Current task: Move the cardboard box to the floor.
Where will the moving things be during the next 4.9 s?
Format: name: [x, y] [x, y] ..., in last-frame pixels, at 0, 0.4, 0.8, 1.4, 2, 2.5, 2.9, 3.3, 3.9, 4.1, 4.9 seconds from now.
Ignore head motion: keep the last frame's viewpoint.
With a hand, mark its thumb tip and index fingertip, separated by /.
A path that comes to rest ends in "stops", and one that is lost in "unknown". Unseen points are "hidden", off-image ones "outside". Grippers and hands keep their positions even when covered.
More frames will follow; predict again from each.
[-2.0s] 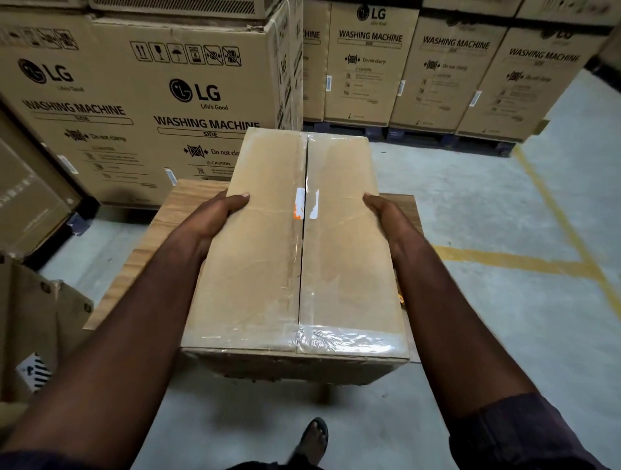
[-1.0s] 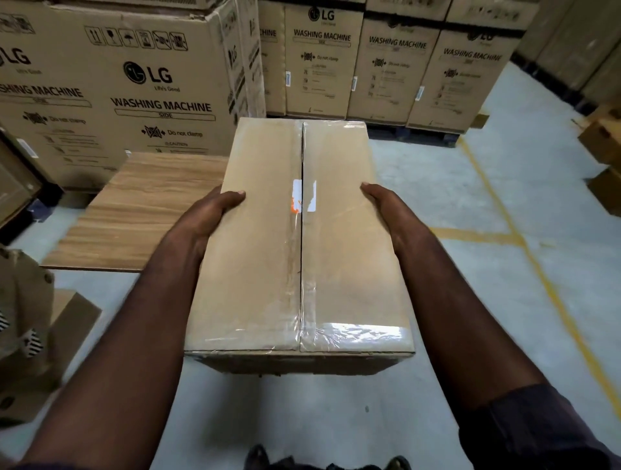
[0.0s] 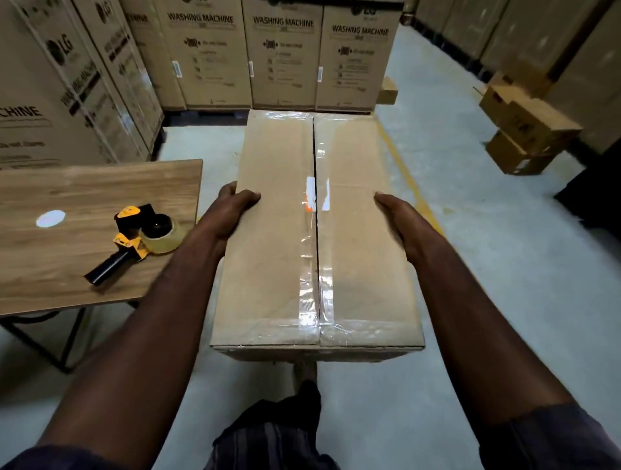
cardboard box with clear tape and white label: [316, 231] [316, 198] [315, 193] [311, 230] [308, 252] [308, 261] stops
left hand: [256, 196]/[251, 188] [273, 171]/[275, 163] [286, 166]/[276, 163] [292, 223]/[283, 220] [297, 246]/[287, 245] [295, 258]/[287, 255] [296, 259]/[287, 256] [293, 264]/[284, 257] [306, 254]/[297, 251] [311, 239]/[301, 235] [313, 295]/[300, 286]
right hand: [376, 198]/[363, 207] [357, 166]/[347, 177] [350, 172]/[344, 179] [334, 213]/[332, 223] [328, 239]/[328, 249] [326, 249]/[326, 257] [327, 256]/[328, 260] [327, 256]/[328, 261] [322, 244]/[327, 247] [323, 235]/[328, 237] [326, 284]/[327, 276]

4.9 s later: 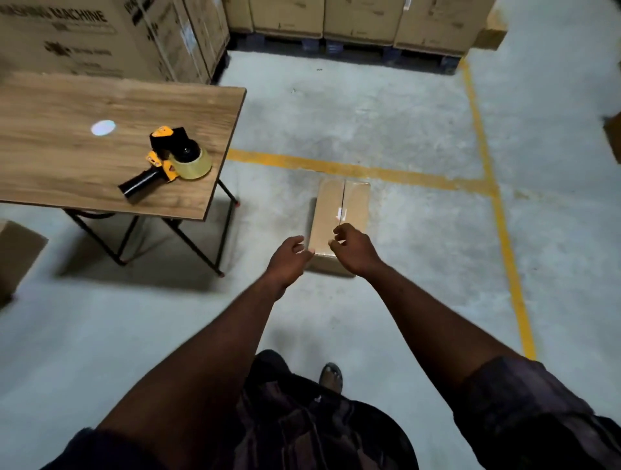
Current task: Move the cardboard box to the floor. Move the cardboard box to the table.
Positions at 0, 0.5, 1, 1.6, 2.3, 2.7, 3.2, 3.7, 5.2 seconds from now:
left hand: [313, 250]/[304, 238] [107, 331]/[107, 314] outside outside outside outside outside outside outside
right hand: [330, 242]/[335, 235] [156, 317]/[167, 304] outside outside outside outside outside outside outside

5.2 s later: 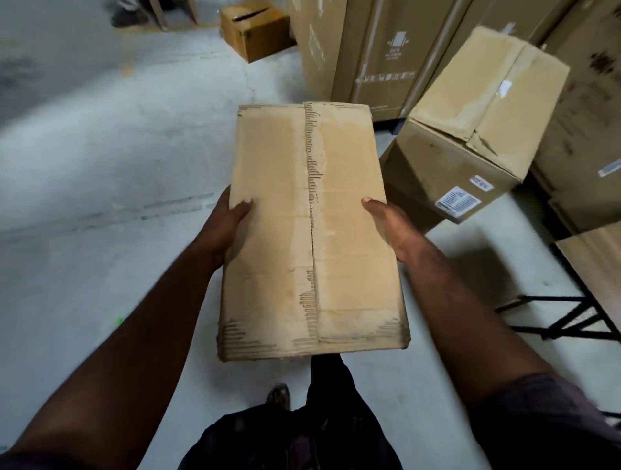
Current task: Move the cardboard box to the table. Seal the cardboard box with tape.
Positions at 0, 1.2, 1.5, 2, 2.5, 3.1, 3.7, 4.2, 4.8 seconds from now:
cardboard box with torn, scuffed flaps: [311, 228] outside outside outside outside outside outside outside outside
left hand: [250, 197]/[246, 185] outside outside outside outside outside outside outside outside
right hand: [358, 199]/[354, 202] outside outside outside outside outside outside outside outside

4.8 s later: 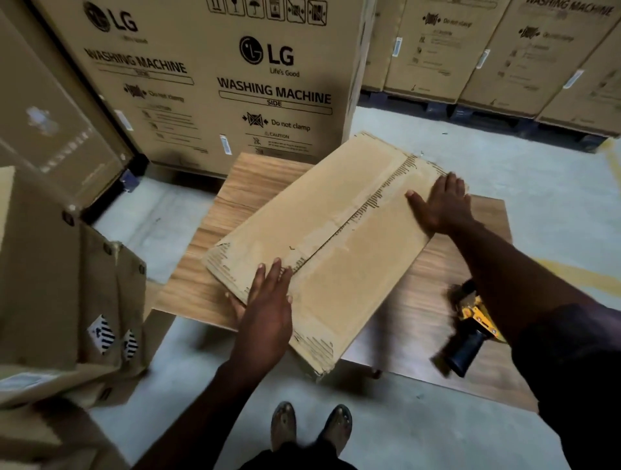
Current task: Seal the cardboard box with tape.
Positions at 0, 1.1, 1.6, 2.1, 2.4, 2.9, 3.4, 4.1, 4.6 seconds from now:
cardboard box with torn, scuffed flaps: [332, 237] [319, 238] [331, 239] [342, 242] [341, 243] [351, 247] [384, 260] [394, 273] [394, 273]
orange and black tape dispenser: [475, 320] [475, 320] [475, 320] [475, 320] [493, 318] [540, 277] [617, 158] [390, 179] [337, 196]
left hand: [285, 294]/[289, 263] [247, 217]/[254, 203] [262, 209]/[270, 195] [276, 201]/[276, 192] [276, 204]/[274, 197] [287, 210]/[284, 202] [332, 215]/[325, 214] [334, 216]/[343, 209] [285, 222]/[296, 222]
right hand: [409, 191]/[447, 177] [455, 240]/[484, 247] [478, 257]/[461, 286] [490, 316]/[482, 323] [457, 338]/[456, 342] [508, 284]/[514, 289] [541, 199]/[546, 204] [398, 218]/[403, 221] [354, 220]/[373, 227]

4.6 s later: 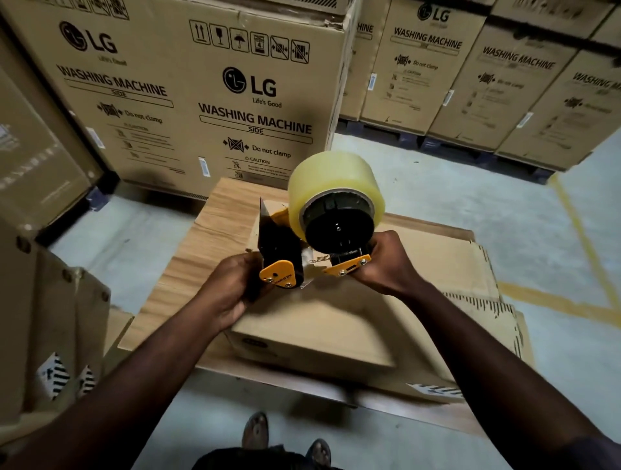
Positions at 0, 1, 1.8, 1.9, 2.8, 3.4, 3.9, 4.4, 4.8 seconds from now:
cardboard box with torn, scuffed flaps: [374, 305] [372, 301] [369, 301] [361, 301] [353, 291] [345, 290] [343, 288] [334, 288] [331, 288]
orange and black tape dispenser: [320, 233] [270, 231] [271, 232] [294, 238] [447, 270] [506, 286] [576, 300] stops
left hand: [268, 261]/[279, 260] [250, 256]/[259, 267] [248, 267]/[253, 243] [251, 255]/[257, 245] [336, 292]/[329, 262] [408, 308]/[400, 284] [414, 305]/[396, 275] [491, 328]/[493, 294] [489, 328]/[483, 292]
right hand: [338, 261]/[357, 267] [326, 262]/[336, 252] [325, 267]/[338, 262] [342, 271]/[358, 268] [436, 290]/[446, 292] [479, 300]/[483, 302] [552, 312]/[549, 314] [548, 312]/[548, 314] [560, 315]/[565, 316]

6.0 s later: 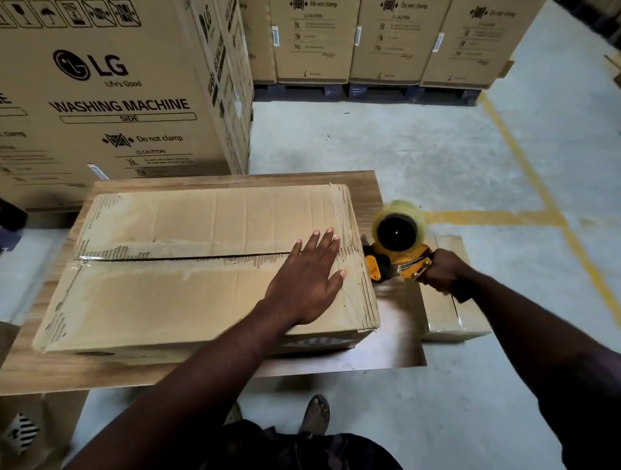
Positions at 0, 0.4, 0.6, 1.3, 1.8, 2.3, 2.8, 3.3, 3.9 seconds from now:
cardboard box with torn, scuffed flaps: [212, 269] [211, 270] [207, 269] [199, 267] [195, 269] [192, 269] [193, 269] [196, 273] [190, 274]
orange and black tape dispenser: [396, 247] [394, 256] [391, 260] [374, 255] stops
left hand: [341, 269]/[335, 236] [341, 271]/[336, 236] [334, 270]/[331, 235] [318, 271]/[318, 234] [321, 271]/[321, 236] [186, 275]/[191, 239] [150, 280]/[161, 243] [90, 276]/[38, 238] [58, 239]/[93, 247]
right hand: [416, 273]/[428, 282] [366, 273]/[369, 273] [361, 279]/[364, 282] [354, 229]/[355, 262] [325, 219]/[337, 225] [296, 236]/[339, 217] [179, 266]/[217, 234] [207, 253]/[259, 234] [71, 278]/[105, 241]

